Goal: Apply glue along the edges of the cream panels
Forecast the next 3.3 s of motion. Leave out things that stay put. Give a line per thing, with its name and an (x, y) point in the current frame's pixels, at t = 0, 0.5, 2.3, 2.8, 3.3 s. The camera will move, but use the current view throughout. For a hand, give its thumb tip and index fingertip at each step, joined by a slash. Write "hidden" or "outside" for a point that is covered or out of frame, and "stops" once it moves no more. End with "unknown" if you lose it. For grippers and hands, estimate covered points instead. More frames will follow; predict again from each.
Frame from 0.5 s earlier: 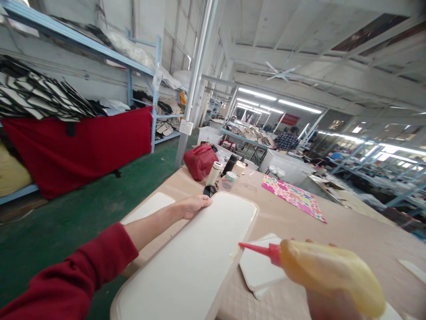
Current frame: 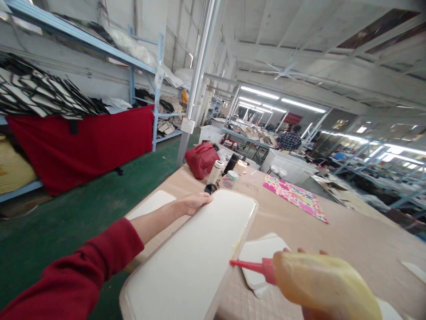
glue squeeze bottle with red nozzle: (318, 284) (316, 294) hidden hidden (297, 254)
cream rounded panel: (192, 260) (199, 256) hidden (214, 211) (200, 227)
right hand: (346, 298)/(322, 256) (338, 290)/(315, 263) unknown

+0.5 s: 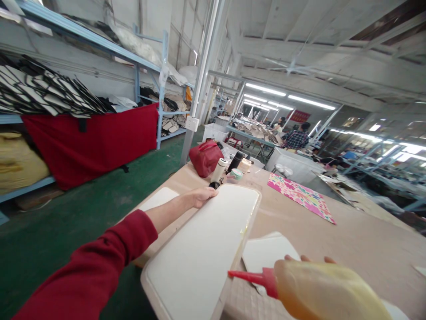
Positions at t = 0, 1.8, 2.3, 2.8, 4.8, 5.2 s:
glue squeeze bottle with red nozzle: (321, 292) hidden hidden (302, 252) (254, 258) (255, 247)
cream rounded panel: (203, 251) hidden (218, 207) (204, 223) (219, 203) (218, 203)

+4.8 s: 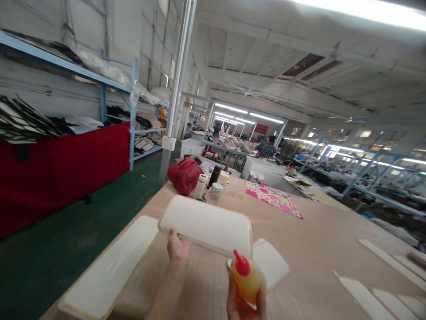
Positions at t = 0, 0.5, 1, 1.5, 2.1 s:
glue squeeze bottle with red nozzle: (247, 277) (246, 265) (251, 258) (259, 259) hidden
cream rounded panel: (206, 225) (206, 225) (218, 236) (230, 243) (208, 256)
left hand: (176, 227)/(180, 218) (177, 240)/(180, 234) (195, 264)/(196, 262) (214, 256)/(212, 235) (213, 235)/(224, 227)
right hand: (265, 284)/(249, 271) (261, 270)/(247, 256) (265, 264)/(252, 252) (273, 265)/(265, 255) unknown

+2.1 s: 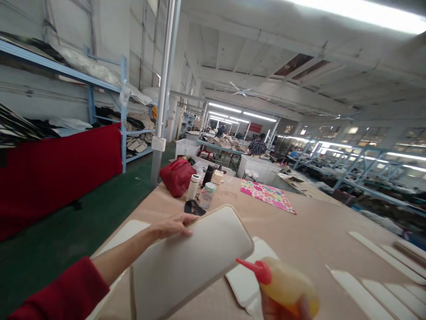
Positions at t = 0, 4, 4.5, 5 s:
glue squeeze bottle with red nozzle: hidden (285, 285) (266, 300) (312, 263)
cream rounded panel: (190, 262) (191, 260) (192, 250) (183, 258)
left hand: (195, 239)/(209, 229) (190, 229)/(199, 218) (190, 223)/(197, 214) (186, 226)/(195, 211)

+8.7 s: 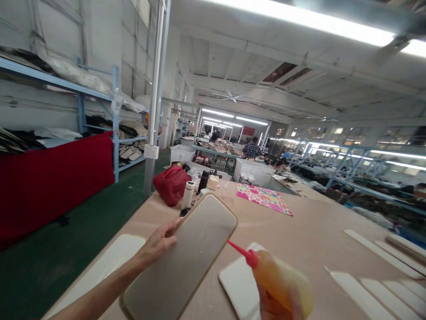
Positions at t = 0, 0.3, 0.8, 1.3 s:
glue squeeze bottle with red nozzle: (281, 281) (275, 279) (272, 280) (266, 276)
cream rounded panel: (181, 262) (196, 261) (197, 266) (198, 270)
left hand: (176, 242)/(187, 220) (179, 252)/(186, 229) (177, 261)/(186, 234) (176, 266)/(187, 239)
right hand: (289, 286)/(282, 275) (292, 280)/(281, 272) (290, 281)/(276, 272) (286, 276)/(273, 268)

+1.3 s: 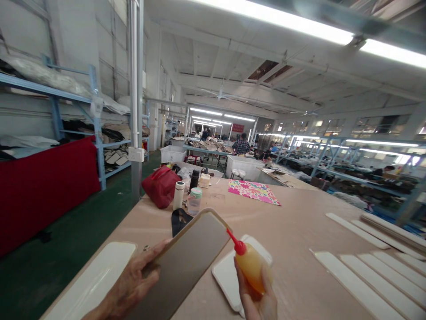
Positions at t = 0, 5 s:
glue squeeze bottle with red nozzle: (250, 266) (366, 266)
cream rounded panel: (229, 274) (288, 247)
left hand: (158, 268)/(171, 240) (272, 235)/(271, 241)
right hand: (267, 263)/(257, 257) (381, 262)/(365, 260)

